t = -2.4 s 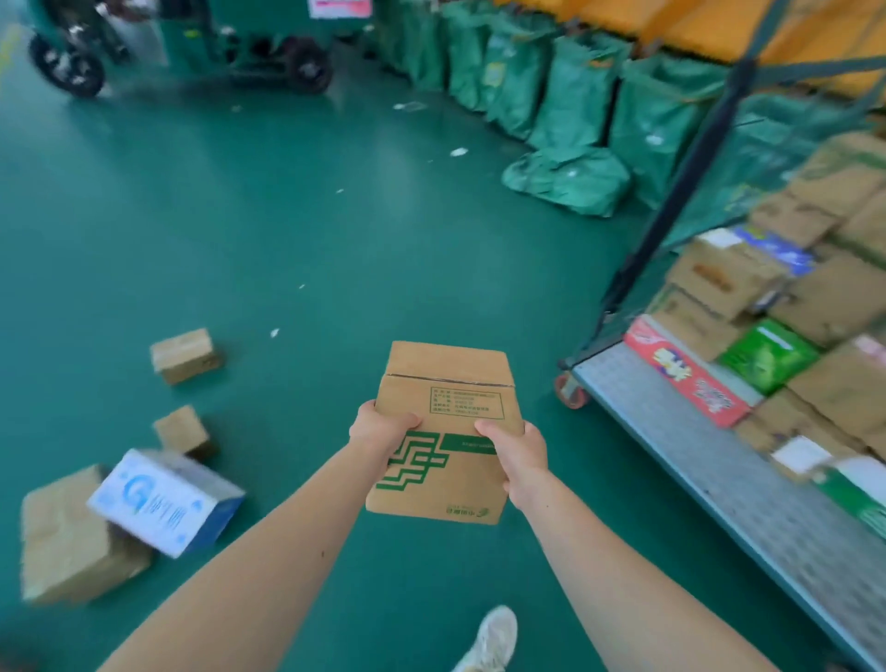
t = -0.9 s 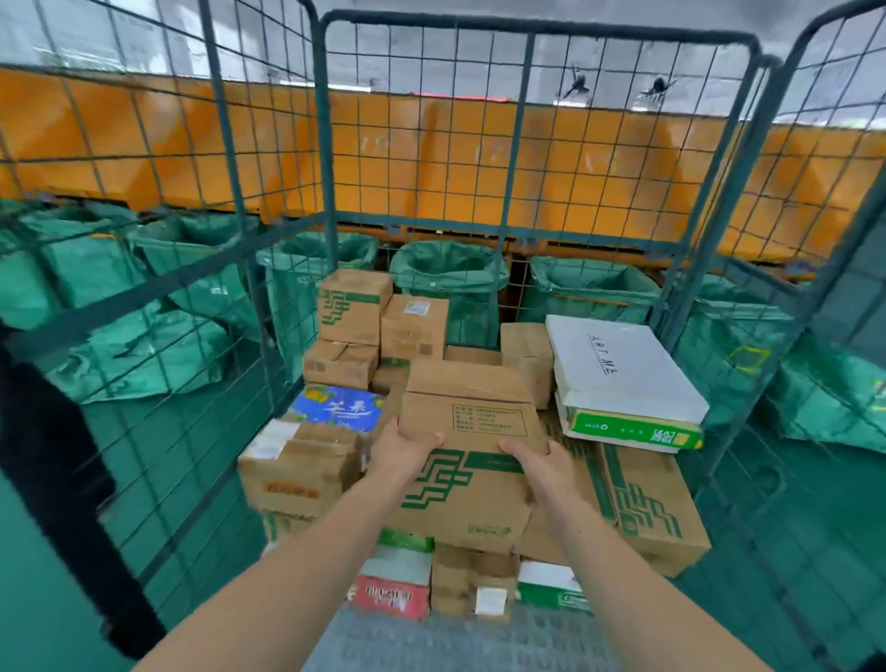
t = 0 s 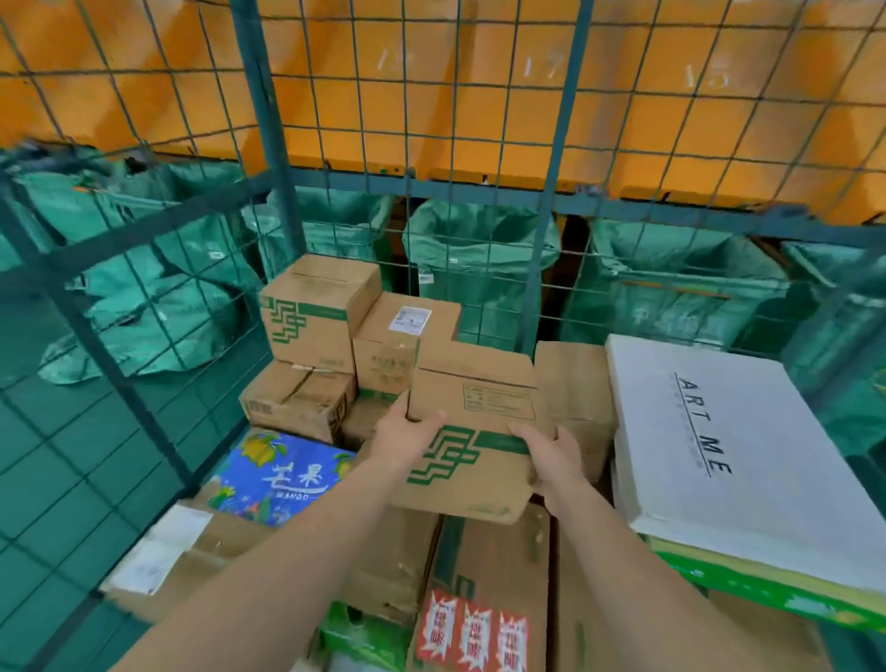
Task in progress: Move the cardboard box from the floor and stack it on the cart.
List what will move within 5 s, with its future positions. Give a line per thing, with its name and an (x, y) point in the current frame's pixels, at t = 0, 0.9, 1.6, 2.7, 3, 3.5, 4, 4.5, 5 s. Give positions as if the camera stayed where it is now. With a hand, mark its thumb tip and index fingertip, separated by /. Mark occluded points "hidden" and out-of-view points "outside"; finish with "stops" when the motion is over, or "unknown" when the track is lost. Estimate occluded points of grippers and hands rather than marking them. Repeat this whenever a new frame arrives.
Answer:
brown cardboard box with green postal print: (468, 432) (480, 402) (468, 407) (479, 413) (481, 416) (481, 417) (481, 420) (477, 414) (478, 410)
left hand: (448, 407)/(430, 397) (443, 406)/(443, 391) (417, 356)/(427, 346) (435, 386)/(438, 341) (435, 389)/(437, 340) (444, 391)/(434, 347) (439, 383)/(431, 345) (434, 374)/(436, 343) (475, 417)/(459, 373)
right hand: (506, 425)/(524, 419) (475, 398)/(499, 394) (429, 360)/(456, 329) (445, 359)/(460, 339) (444, 356)/(457, 339) (449, 357)/(462, 340) (443, 352)/(458, 344) (462, 357)/(459, 360) (478, 414)/(502, 386)

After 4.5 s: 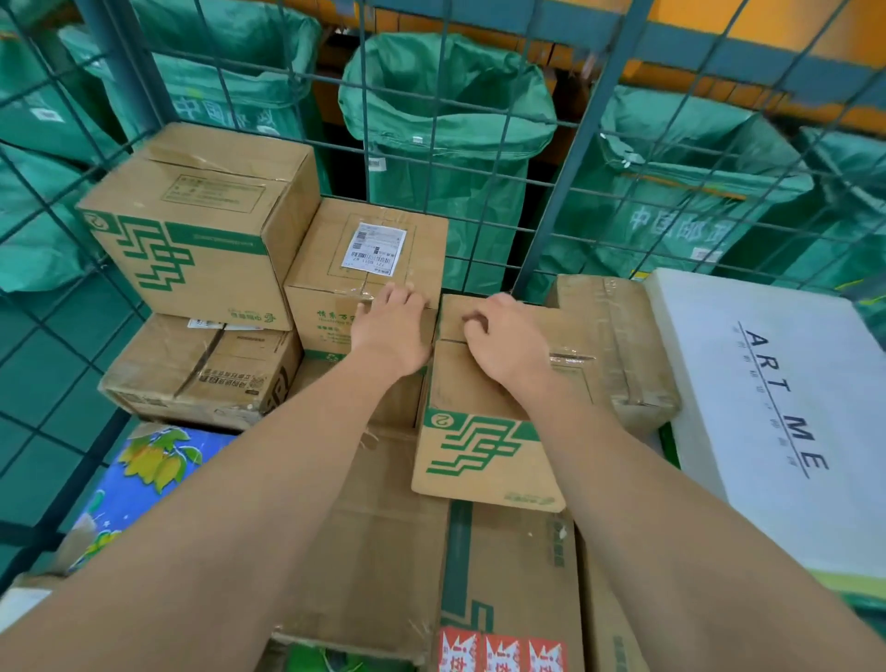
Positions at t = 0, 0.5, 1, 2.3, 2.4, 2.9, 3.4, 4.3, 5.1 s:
brown cardboard box with green postal print: (498, 407) (512, 418) (505, 395) (502, 311) (504, 313) (509, 332) (509, 332) hidden hidden
left hand: (425, 341)/(423, 291) (513, 437)/(472, 352) (434, 412)/(479, 333) (444, 346)/(471, 274) (448, 361)/(470, 286) (461, 486)/(423, 436) outside unknown
right hand: (472, 319)/(464, 320) (517, 431)/(540, 371) (561, 433)/(550, 354) (544, 358)/(544, 287) (535, 378)/(543, 301) (524, 485)/(533, 430) outside unknown

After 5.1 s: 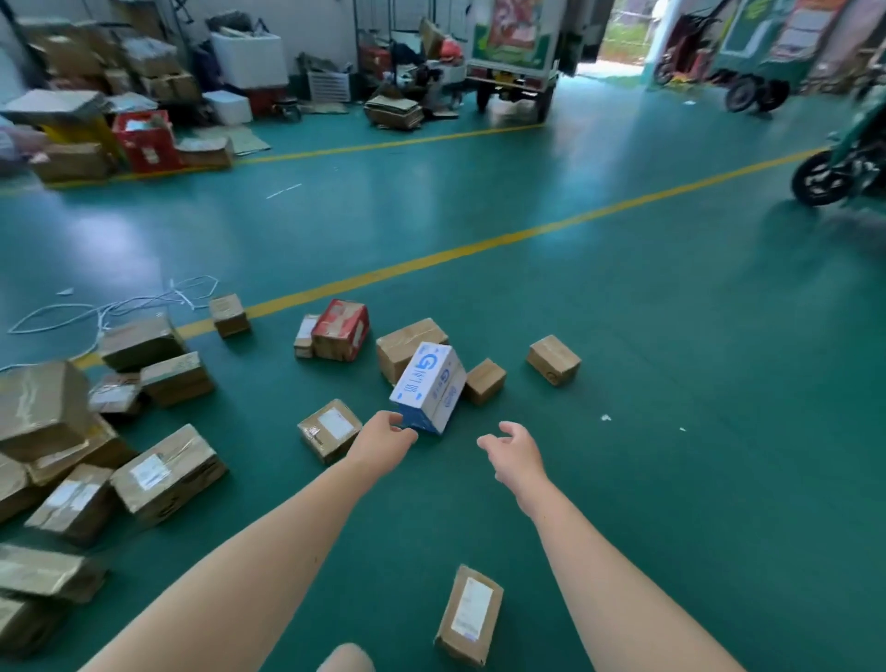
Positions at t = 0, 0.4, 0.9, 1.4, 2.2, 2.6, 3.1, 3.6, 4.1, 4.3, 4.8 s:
white and blue milk carton box: (429, 387) (429, 387) (429, 387) (429, 387) (425, 381) (429, 387) (391, 375) (285, 325) (116, 324) (15, 354) outside
left hand: (412, 428)/(400, 415) (399, 337)/(390, 334) (399, 264)/(394, 271) (401, 288)/(392, 297) (403, 389)/(400, 398) (399, 391)/(401, 410) (352, 376)/(358, 402) (246, 342)/(249, 372) (71, 359)/(79, 397) outside outside
right hand: (479, 438)/(498, 423) (451, 345)/(468, 341) (430, 256)/(441, 256) (430, 266)/(429, 268) (425, 347)/(425, 335) (424, 353)/(430, 349) (384, 332)/(401, 335) (289, 281)/(297, 284) (114, 265)/(118, 271) (2, 288)/(8, 295) outside

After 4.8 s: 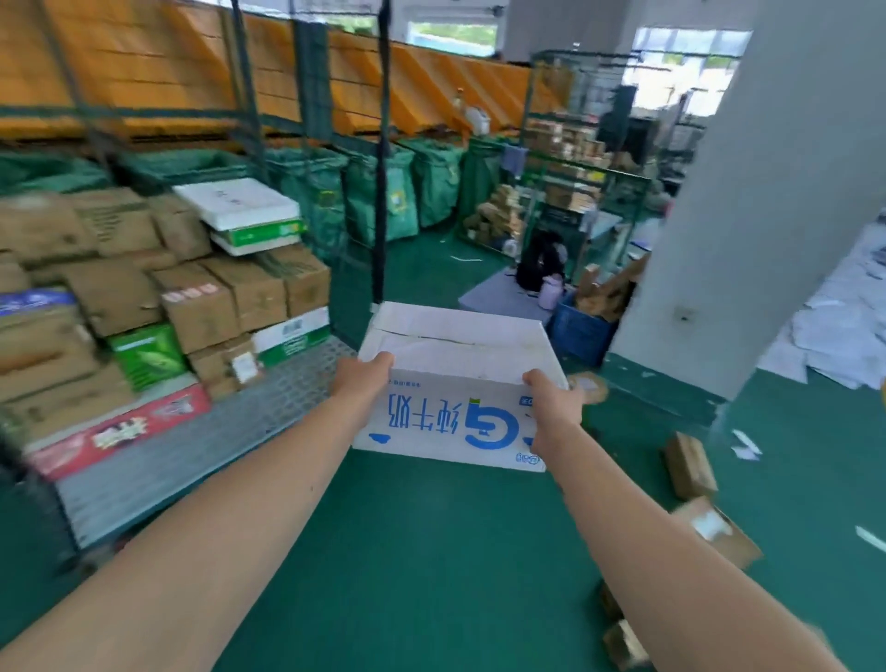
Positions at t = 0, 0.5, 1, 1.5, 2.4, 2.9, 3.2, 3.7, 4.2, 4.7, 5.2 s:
white and blue milk carton box: (460, 385) (297, 294) (180, 265) (90, 233) outside outside outside (6, 254) (6, 254) hidden hidden
left hand: (390, 357)/(376, 368) (224, 274)/(219, 284) (107, 249)/(100, 263) (23, 218)/(7, 237) outside outside outside (11, 236)/(8, 244) (46, 285)/(52, 275) (75, 435)/(59, 458) (201, 667)/outside
right hand: (526, 372)/(551, 384) (341, 275)/(370, 285) (217, 239)/(243, 246) (136, 215)/(155, 217) (43, 253)/(47, 245) (40, 252)/(46, 243) (33, 242)/(43, 243) (59, 227)/(64, 233) (54, 279)/(54, 288) (38, 408)/(12, 430) (98, 637)/outside

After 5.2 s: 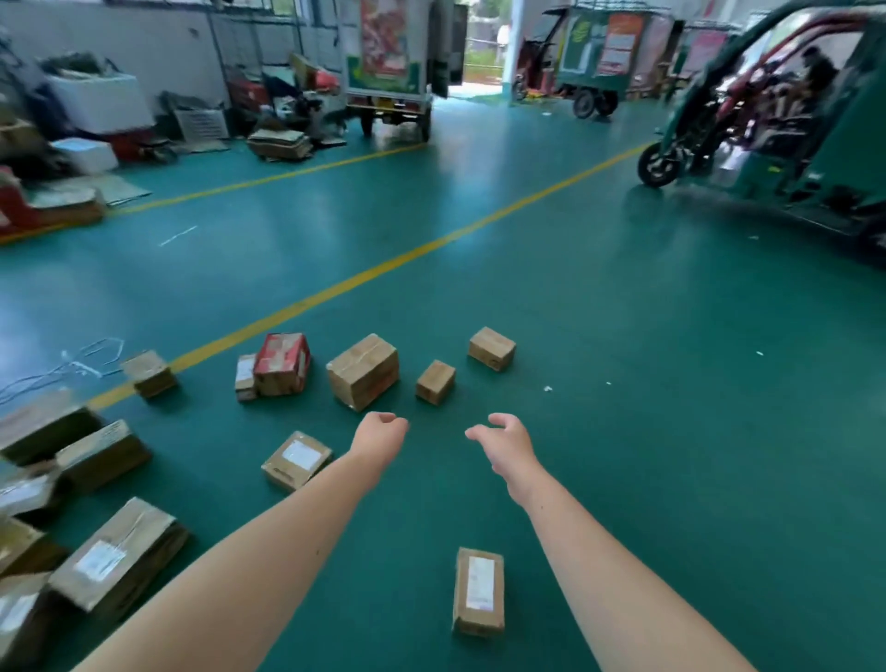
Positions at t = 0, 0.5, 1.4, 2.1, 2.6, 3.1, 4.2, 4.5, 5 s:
taped brown cardboard box with red print: (363, 371) (363, 371) (363, 371) (363, 371) (368, 368) (371, 357) (425, 326) (431, 337) (403, 446)
left hand: (402, 424)/(401, 420) (347, 328)/(345, 330) (339, 261)/(335, 266) (330, 330)/(330, 334) (338, 361)/(334, 363) (353, 343)/(350, 350) (424, 278)/(414, 289) (428, 277)/(430, 293) (404, 359)/(423, 383)
right hand: (469, 429)/(487, 417) (397, 323)/(412, 318) (371, 264)/(383, 270) (353, 342)/(366, 351) (350, 373)/(358, 380) (364, 354)/(367, 363) (423, 289)/(419, 323) (418, 292)/(414, 336) (352, 386)/(354, 435)

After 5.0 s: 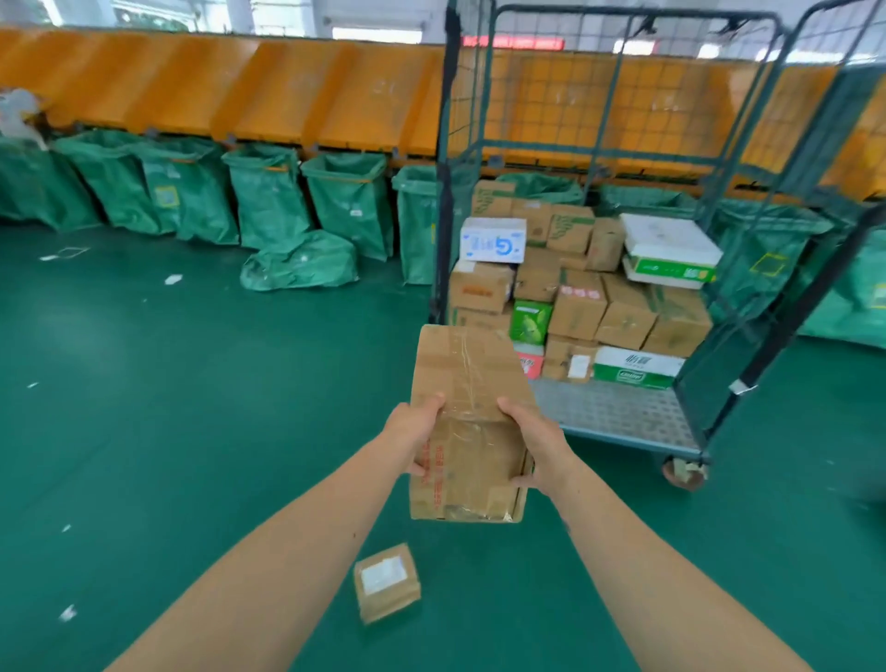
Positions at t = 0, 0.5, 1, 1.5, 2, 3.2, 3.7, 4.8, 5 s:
taped brown cardboard box with red print: (469, 423) (576, 344) (581, 270) (603, 241) (611, 222) (597, 234) (593, 234) (594, 223) hidden
left hand: (440, 395)/(424, 413) (551, 323)/(532, 336) (564, 258)/(551, 272) (589, 233)/(574, 246) (592, 226)/(582, 235) (586, 240)/(577, 251) (573, 241)/(559, 248) (509, 268)/(497, 276) (499, 299)/(485, 310)
right hand: (495, 400)/(507, 413) (600, 330)/(609, 345) (600, 262)/(605, 273) (616, 235)/(623, 251) (616, 214)/(622, 224) (601, 251)/(606, 253) (596, 257)/(601, 252) (525, 256)/(511, 256) (509, 278)/(492, 278)

